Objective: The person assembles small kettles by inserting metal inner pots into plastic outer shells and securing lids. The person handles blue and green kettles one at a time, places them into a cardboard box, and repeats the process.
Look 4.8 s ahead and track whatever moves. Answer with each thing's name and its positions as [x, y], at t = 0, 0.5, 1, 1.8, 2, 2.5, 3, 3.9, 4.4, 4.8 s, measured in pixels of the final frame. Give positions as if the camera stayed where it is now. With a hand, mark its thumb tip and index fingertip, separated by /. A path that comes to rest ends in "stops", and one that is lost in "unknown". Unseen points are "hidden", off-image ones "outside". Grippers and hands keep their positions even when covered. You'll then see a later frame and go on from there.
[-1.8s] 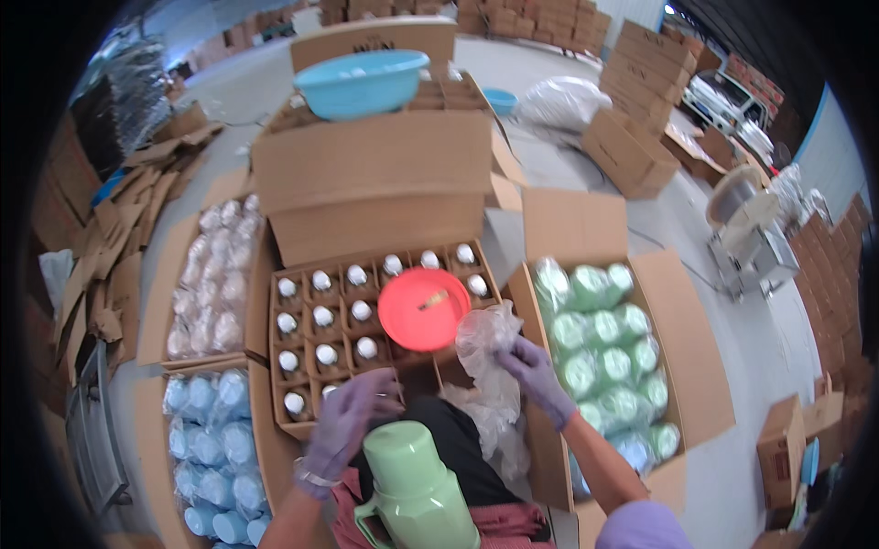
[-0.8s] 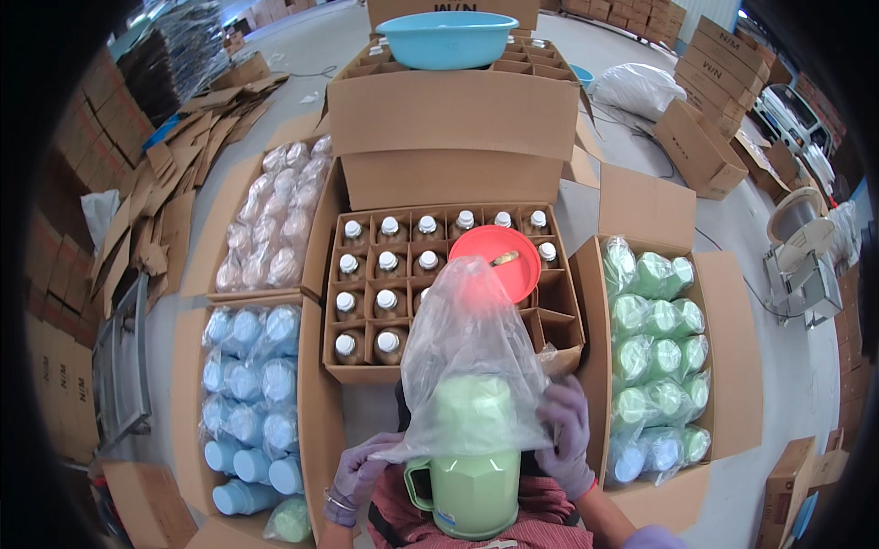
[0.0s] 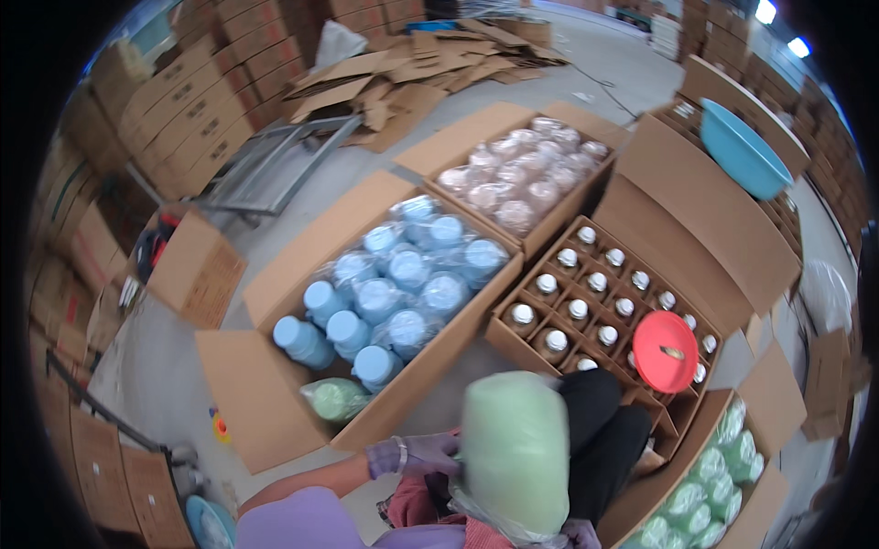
green kettle: [514, 453] [284, 361] [326, 368] [312, 367] stops
clear plastic bag: [514, 446] [281, 363] [325, 365] [310, 365] stops
blue kettle shell: [310, 347] [310, 347] [310, 347] [310, 347] [310, 347] [293, 339] [584, 337] [580, 429] [573, 475] [568, 472]
blue cup lid: [290, 334] [290, 334] [290, 334] [363, 322] [438, 331] [688, 357] [674, 337] stops
round blue kettle base: hidden hidden hidden hidden hidden hidden [644, 305] [614, 402] [593, 450] [653, 371]
left hand: [460, 472]/[477, 459] [319, 378]/[305, 370] [365, 364]/[365, 365] [351, 329]/[330, 304] [333, 306]/[340, 301] [282, 335]/[272, 312] [494, 378]/[491, 338] [582, 411]/[592, 389] [550, 416]/[572, 387] [639, 359]/[638, 365]
right hand: [549, 540]/[556, 534] [538, 410]/[531, 393] [544, 414]/[542, 401] [419, 377]/[433, 344] [427, 365]/[433, 346] [674, 362]/[678, 364] [659, 349]/[658, 315] [587, 485]/[637, 434] [623, 488]/[657, 450] [650, 411]/[690, 376]

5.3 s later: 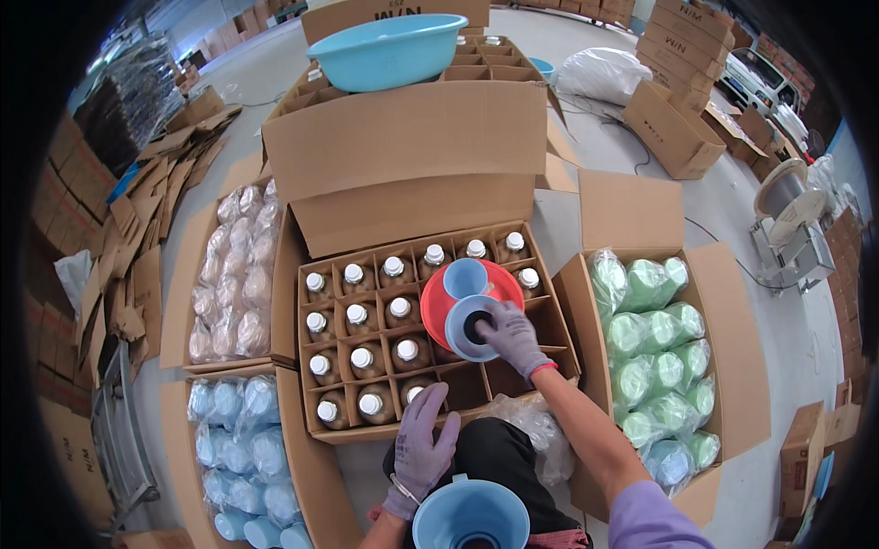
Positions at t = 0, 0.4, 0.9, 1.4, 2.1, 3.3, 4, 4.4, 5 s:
blue kettle shell: [471, 523] [471, 523] [471, 523] [471, 523] [471, 523] [395, 517] [411, 513] [418, 542] [421, 504]
blue cup lid: [466, 280] [466, 280] [386, 315] [349, 353] stops
round blue kettle base: [477, 328] [470, 329] [433, 320] [384, 332] stops
red plastic plate: [470, 302] [456, 303] [401, 325] [370, 340] stops
silver inner pot: hidden hidden [492, 334] [502, 335] [432, 447] [464, 513] [429, 526] [436, 547] [462, 503]
left hand: [455, 419]/[441, 388] [448, 420]/[441, 395] [450, 421]/[442, 398] [456, 416]/[451, 396] [351, 437]/[365, 388] [426, 515]/[423, 489] [418, 490]/[416, 460] [409, 515]/[407, 487] [425, 476]/[424, 447]
right hand: [477, 328]/[489, 308] [487, 311]/[494, 320] [450, 340]/[455, 335] [494, 348]/[492, 329] [496, 479]/[509, 434] outside/[448, 502] outside outside outside/[467, 495]

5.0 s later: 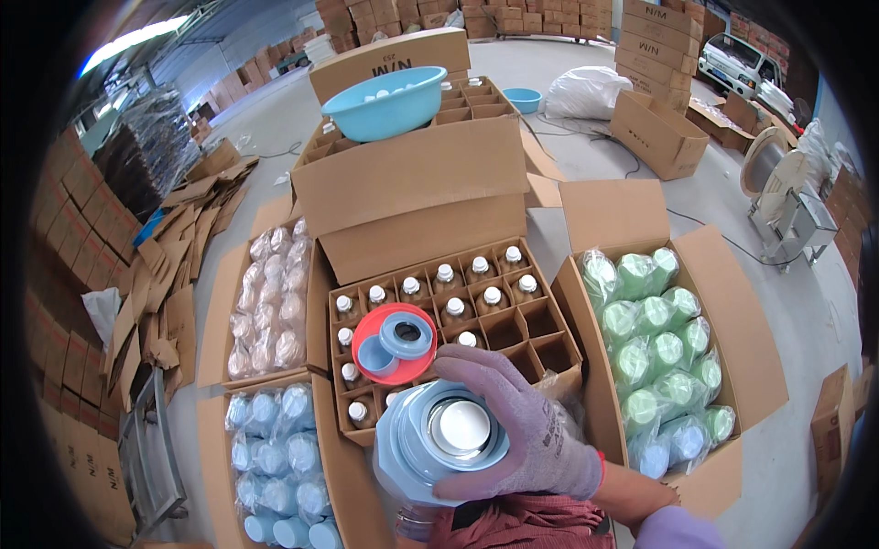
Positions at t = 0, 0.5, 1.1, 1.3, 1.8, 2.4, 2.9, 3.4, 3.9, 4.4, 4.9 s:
blue kettle shell: [430, 446] [426, 391] [442, 407] [439, 412] [423, 440] [426, 450] [490, 507] [493, 508] [496, 509] [500, 527] [478, 528]
silver inner pot: [459, 428] [453, 359] [469, 395] [465, 422] [475, 448] [487, 471] [494, 485] [498, 486] [501, 488] hidden hidden
left hand: [438, 437]/[438, 416] [449, 405]/[452, 389] [437, 412]/[440, 396] [426, 416]/[427, 398] [423, 435]/[424, 417] [402, 429]/[393, 398] [509, 505]/[479, 468] [498, 511]/[493, 495] [503, 514]/[493, 472] [521, 548]/[524, 530] [481, 537]/[494, 521]
right hand: [439, 481]/[441, 362] [411, 378]/[410, 299] [457, 439]/[451, 296] [459, 471]/[473, 338] [455, 476]/[462, 381] [505, 523]/[507, 480] [507, 478]/[482, 454] [501, 514]/[488, 487] [520, 490]/[483, 453] [532, 520]/[482, 494] [494, 523]/[472, 478]

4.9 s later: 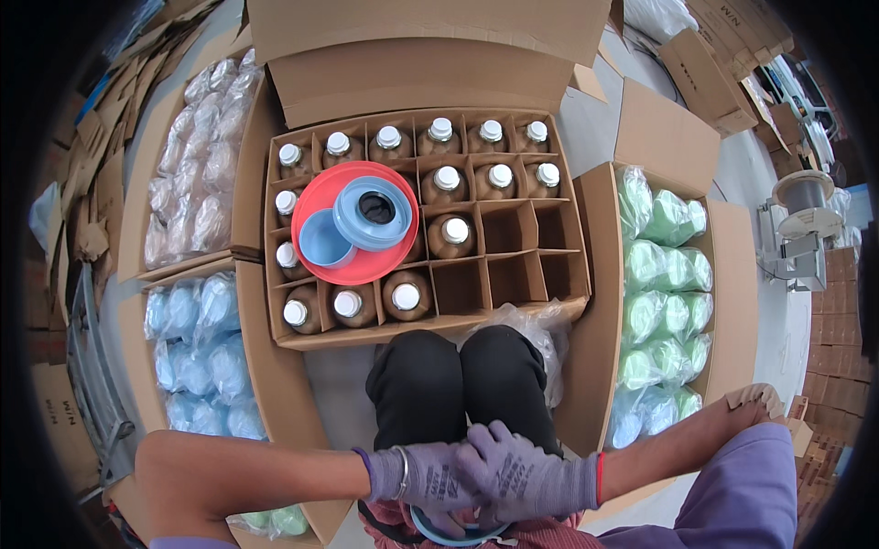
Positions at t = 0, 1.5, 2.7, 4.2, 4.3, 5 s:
blue kettle shell: [460, 516] [478, 527] [486, 530] [473, 484] [472, 483] [482, 516]
round blue kettle base: [372, 213] [372, 213] [372, 213] [382, 206] [376, 207] [477, 484]
silver inner pot: hidden hidden [489, 523] [485, 481] [484, 484] [485, 494]
left hand: [464, 528]/[475, 502] [481, 530]/[496, 504] [479, 531]/[498, 494] [471, 510]/[478, 489] [464, 507]/[472, 487] [444, 486]/[447, 421]
right hand: [479, 511]/[456, 453] [495, 518]/[453, 455] [495, 524]/[447, 452] [388, 234]/[375, 193] [385, 229]/[371, 188] [550, 348]/[523, 332]

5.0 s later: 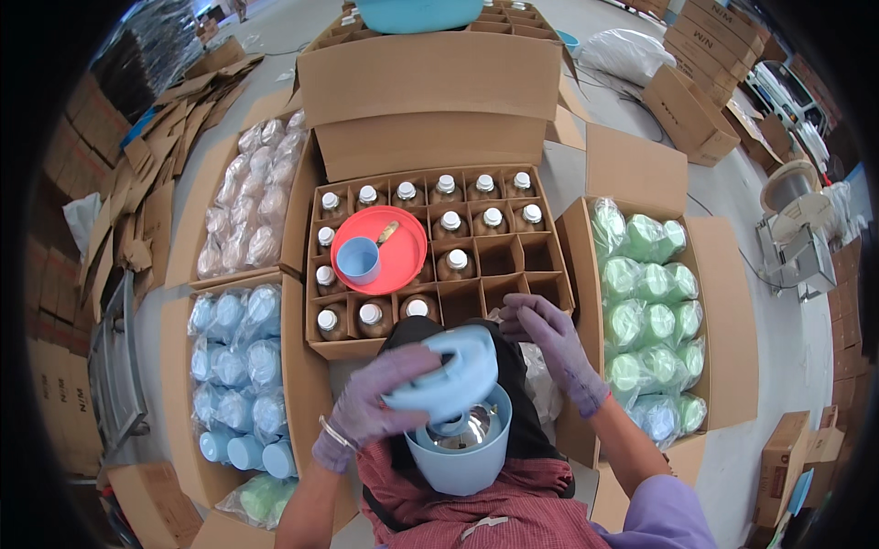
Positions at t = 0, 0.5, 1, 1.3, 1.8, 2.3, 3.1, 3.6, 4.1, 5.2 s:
blue kettle shell: [460, 450] [466, 459] [469, 457] [491, 437] [463, 441] [483, 430] [467, 486] [477, 473] [488, 455] [383, 443]
round blue kettle base: [444, 375] [462, 413] [481, 433] [522, 454] [531, 437] [542, 418] [498, 494] [504, 463] [538, 452] [348, 389]
left hand: [429, 415]/[433, 356] [445, 469]/[460, 413] [439, 379]/[452, 358] [451, 428]/[457, 412] [452, 444]/[466, 426] [453, 404]/[460, 390] [467, 432]/[484, 432] [464, 419]/[475, 430] [455, 430]/[467, 422] [326, 445]/[332, 448]
right hand: [512, 310]/[494, 305] [484, 373]/[459, 369] [517, 484]/[505, 431] [527, 517]/[539, 473] [515, 499]/[493, 465] [553, 385]/[530, 340] [498, 519]/[455, 456] [503, 456]/[500, 397] [550, 441]/[533, 378] [384, 370]/[368, 339]

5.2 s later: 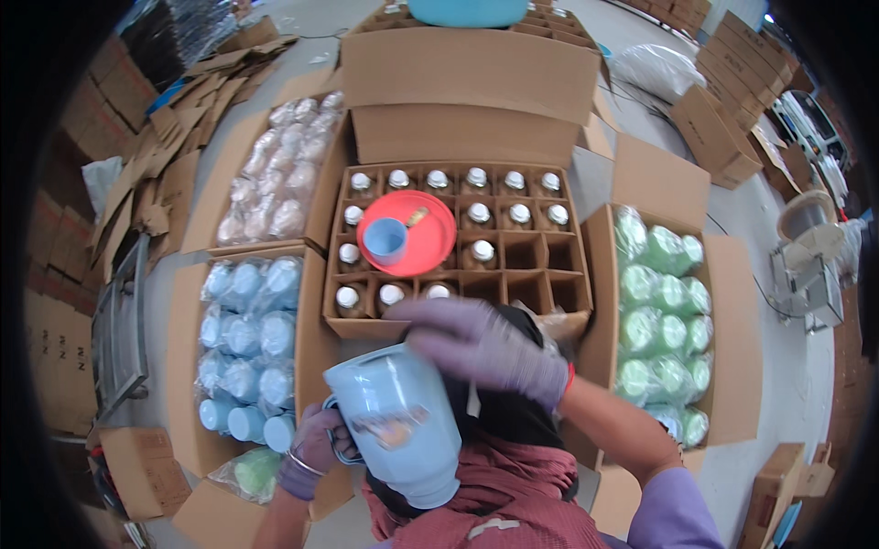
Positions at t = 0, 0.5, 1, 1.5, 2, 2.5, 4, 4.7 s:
blue kettle shell: [396, 423] [342, 332] [366, 279] [451, 421] [450, 424] [449, 427] [450, 432] [427, 407]
blue cup lid: [385, 240] [403, 247] [457, 268] [473, 348] [441, 355] [439, 355] [459, 344] [399, 341]
round blue kettle base: [371, 362] [329, 322] [285, 274] hidden hidden hidden hidden hidden
clear plastic bag: [694, 427] [694, 427] [694, 427] [694, 427] [690, 428] [728, 371] [446, 403] [416, 372]
left hand: [339, 418]/[344, 423] [323, 368]/[321, 376] [352, 333]/[353, 338] [401, 439]/[428, 435] [347, 378]/[340, 345] [378, 288]/[386, 266] [378, 508]/[383, 491] [347, 421]/[362, 427]
right hand: [415, 343]/[401, 311] [413, 274]/[412, 251] [461, 246]/[444, 231] [449, 289]/[444, 290] [680, 420]/[693, 429] [725, 367]/[720, 352] [514, 489]/[513, 479] [668, 430]/[693, 419]

